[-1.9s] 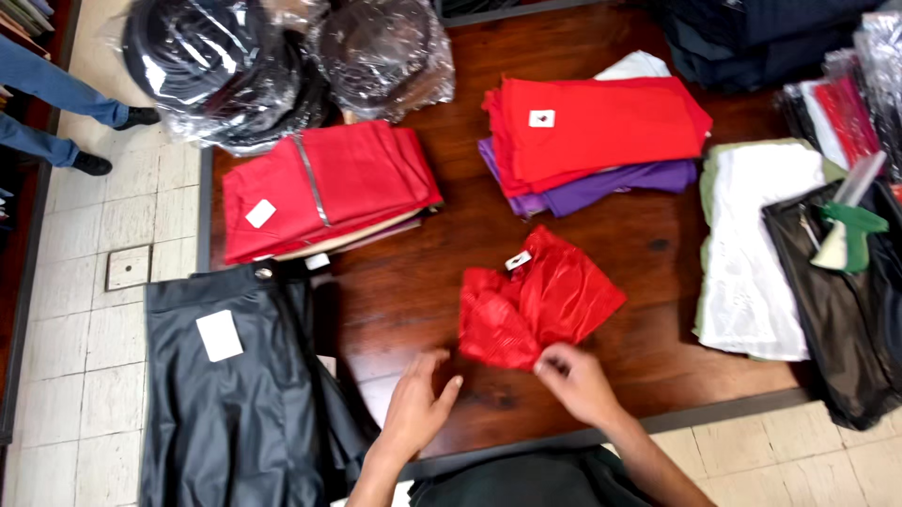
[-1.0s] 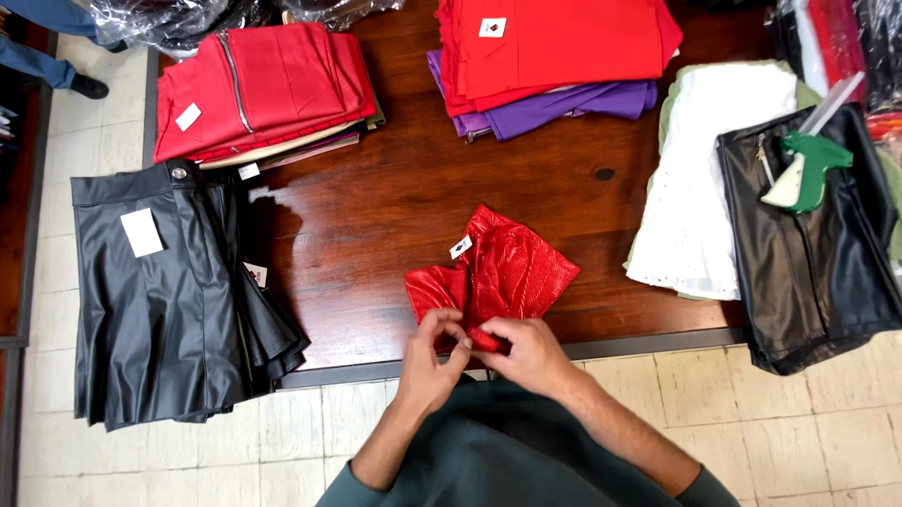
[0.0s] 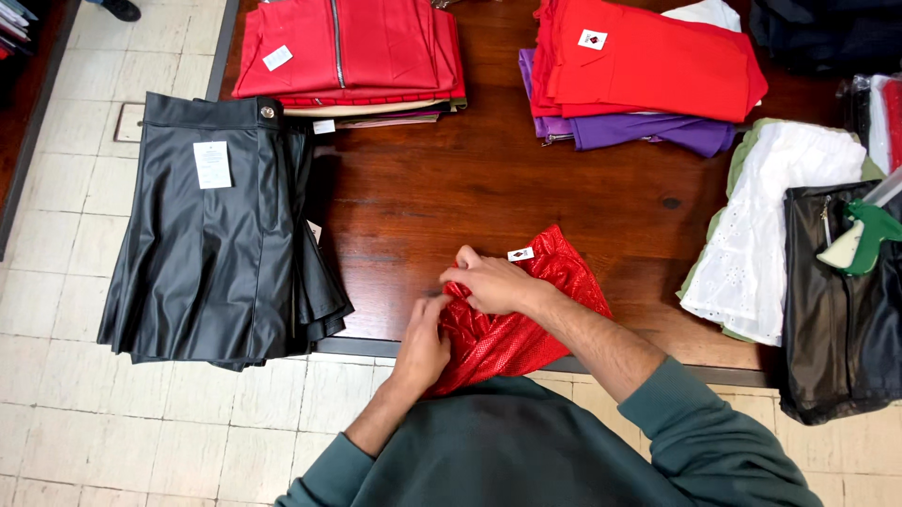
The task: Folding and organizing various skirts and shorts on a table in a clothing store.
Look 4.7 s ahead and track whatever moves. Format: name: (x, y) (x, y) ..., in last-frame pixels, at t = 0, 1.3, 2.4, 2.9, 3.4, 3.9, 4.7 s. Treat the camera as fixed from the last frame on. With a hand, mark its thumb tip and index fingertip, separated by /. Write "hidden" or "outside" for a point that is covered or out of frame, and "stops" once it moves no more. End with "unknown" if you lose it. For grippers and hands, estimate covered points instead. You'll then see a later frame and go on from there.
shiny red textured skirt: (519, 321) (578, 235) (661, 294) (562, 220) (577, 190) (616, 169) (553, 280)
left hand: (444, 334)/(450, 296) (428, 156)/(420, 154) (456, 240)/(452, 242) (425, 160)/(375, 149) (406, 150)/(381, 147) (489, 121)/(511, 58) (600, 231)/(624, 198)
right hand: (471, 299)/(445, 284) (720, 252)/(707, 246) (888, 269)/outside (812, 231)/(826, 185) (756, 212)/(782, 184) (763, 177)/(796, 135) (587, 305)/(598, 290)

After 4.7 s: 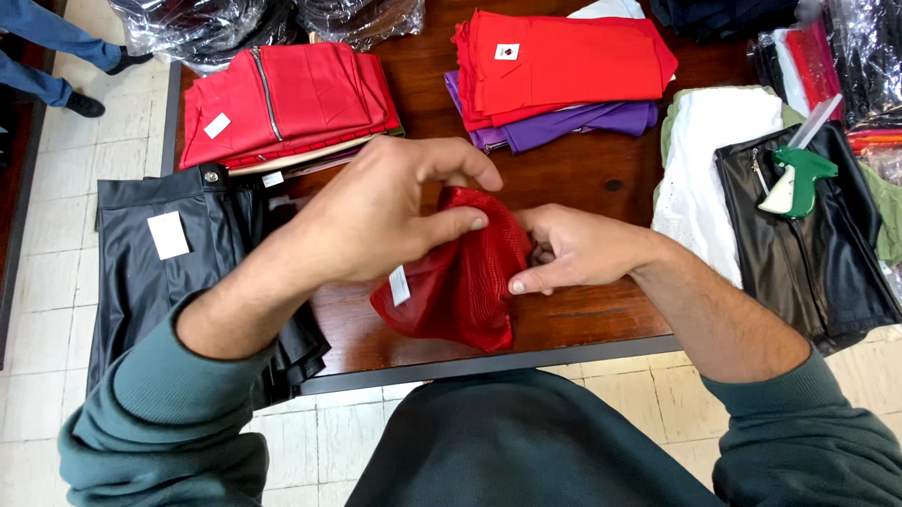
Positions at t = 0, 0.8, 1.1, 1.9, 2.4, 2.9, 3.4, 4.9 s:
shiny red textured skirt: (462, 275) (439, 246) (456, 222) (477, 179) (474, 284) (488, 261) (474, 248) (484, 286)
left hand: (482, 221)/(495, 188) (319, 228)/(310, 224) (320, 210)/(324, 197) (290, 190)/(289, 185) (415, 385)/(419, 377) (412, 248)/(406, 237) (443, 273)/(417, 235) (389, 288)/(396, 251)
right hand: (507, 292)/(516, 276) (587, 218)/(589, 199) (613, 207)/(603, 192) (662, 168)/(672, 165) (570, 354)/(566, 344) (556, 222)/(569, 199) (516, 271)/(528, 231) (556, 283)/(540, 280)

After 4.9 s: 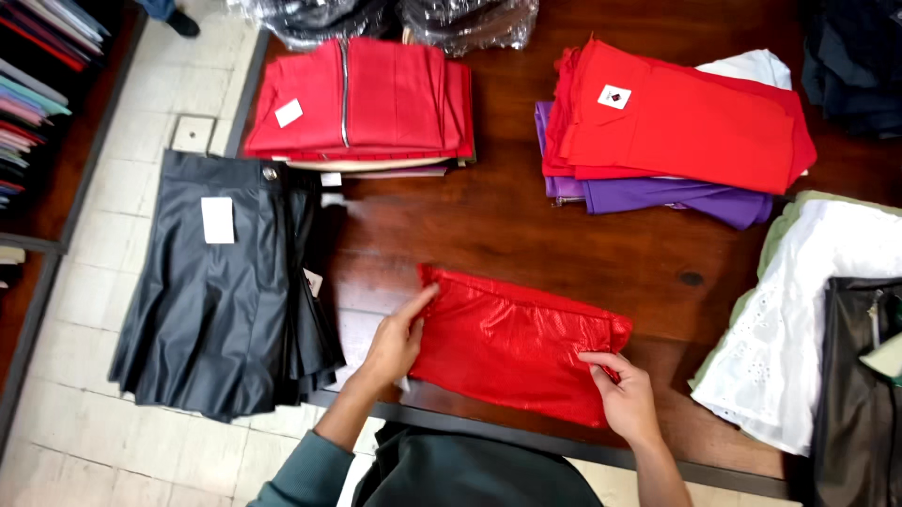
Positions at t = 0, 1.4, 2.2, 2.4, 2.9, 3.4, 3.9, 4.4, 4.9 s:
shiny red textured skirt: (516, 344) (369, 87) stops
matte red ruffle-hem skirt: (676, 124) (676, 124) (583, 267) (560, 335) (566, 401) (522, 387) (498, 345) (499, 328) (505, 322)
left hand: (418, 321)/(435, 286) (277, 160)/(282, 154) (453, 317)/(460, 307) (510, 316)/(509, 287) (584, 386)/(593, 332) (523, 377)/(522, 350) (404, 294)/(421, 287) (461, 344)/(449, 301) (443, 347)/(426, 297)
right hand: (594, 366)/(578, 356) (569, 148)/(600, 117) (558, 334)/(554, 336) (552, 397)/(549, 394) (596, 347)/(593, 329) (516, 349)/(517, 359) (624, 348)/(640, 320) (553, 352)/(580, 319) (552, 357)/(577, 314)

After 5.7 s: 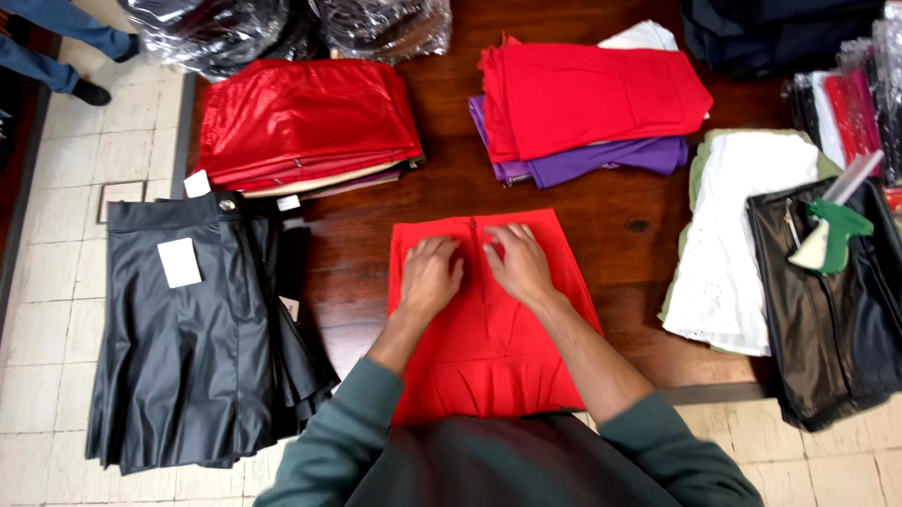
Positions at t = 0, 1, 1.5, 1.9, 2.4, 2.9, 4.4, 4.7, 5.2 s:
matte red ruffle-hem skirt: (486, 317) (486, 309) (486, 312) (490, 305) (488, 302) (486, 299) (504, 306) stops
left hand: (460, 263)/(458, 247) (478, 201)/(482, 200) (497, 215)/(495, 224) (491, 206)/(486, 214) (457, 262)/(460, 254) (426, 260)/(428, 255) (497, 272)/(494, 268) (493, 260)/(495, 256) (488, 207)/(489, 205)
right hand: (486, 249)/(484, 231) (479, 223)/(479, 220) (485, 230)/(483, 230) (492, 270)/(490, 270) (501, 239)/(494, 186) (515, 257)/(510, 239) (480, 331)/(509, 279) stops

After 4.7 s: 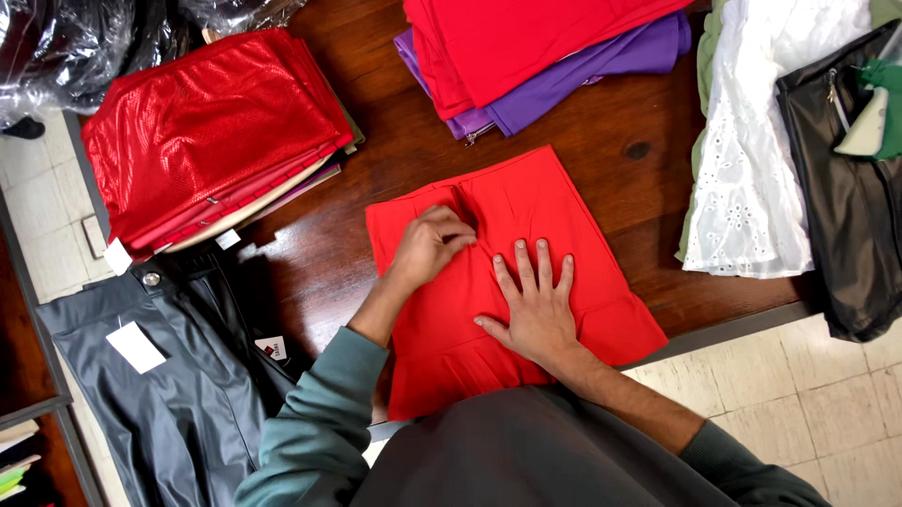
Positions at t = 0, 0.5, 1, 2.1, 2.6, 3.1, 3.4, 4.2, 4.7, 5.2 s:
matte red ruffle-hem skirt: (500, 282) (504, 281) (495, 281) (544, 284) (504, 323) (443, 271) (453, 258) (468, 272) (464, 266) (471, 270)
left hand: (473, 240)/(474, 236) (453, 176)/(453, 173) (403, 285)/(373, 272) (424, 318)/(413, 300) (400, 311)/(383, 278) (306, 270)/(296, 257) (340, 358)/(331, 355) (391, 345)/(400, 338) (386, 317)/(387, 326) (381, 307)/(376, 311)
right hand: (478, 321)/(495, 257) (476, 322)/(496, 258) (572, 241)/(588, 216) (449, 283)/(442, 263) (574, 292)/(540, 254) (614, 180)/(607, 171) (610, 258)/(625, 237) (596, 290)/(584, 273) (570, 245)/(579, 241) (580, 239)/(593, 258)

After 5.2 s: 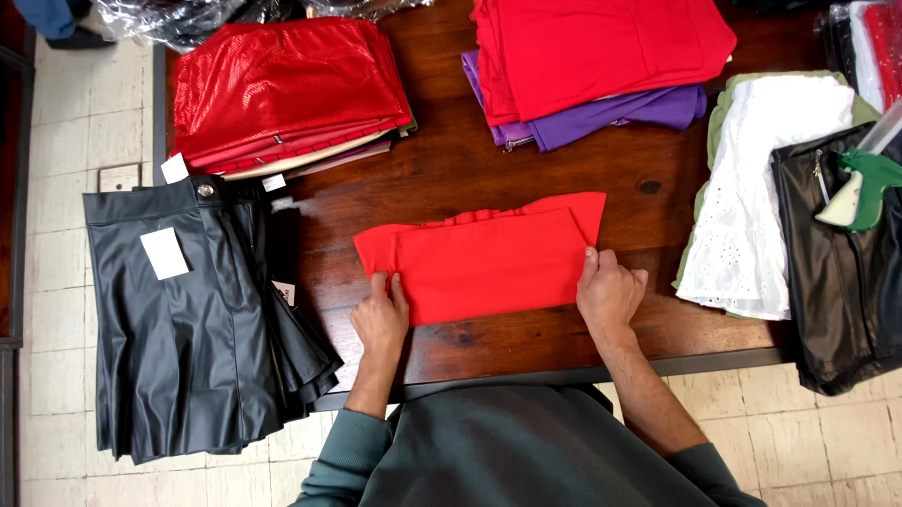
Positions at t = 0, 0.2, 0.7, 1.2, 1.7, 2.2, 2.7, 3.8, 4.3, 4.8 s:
matte red ruffle-hem skirt: (486, 261) (486, 261) (486, 264) (492, 267) (496, 289) (314, 187) (240, 75) (216, 68) (242, 73) (240, 63)
left hand: (396, 277)/(389, 282) (397, 276)/(390, 283) (392, 279)/(381, 278) (404, 279)/(367, 263) (411, 291)/(407, 303) (220, 197)/(226, 211) (186, 108)/(181, 118) (200, 96)/(154, 63) (259, 82)/(231, 52) (306, 187)/(308, 171)
right hand: (589, 252)/(597, 272) (575, 257)/(588, 268) (582, 265)/(590, 272) (572, 258)/(597, 232) (579, 275)/(602, 241) (474, 161)/(460, 125) (354, 63)/(345, 30) (320, 64)/(326, 8) (260, 96)/(251, 49) (500, 94)/(528, 63)

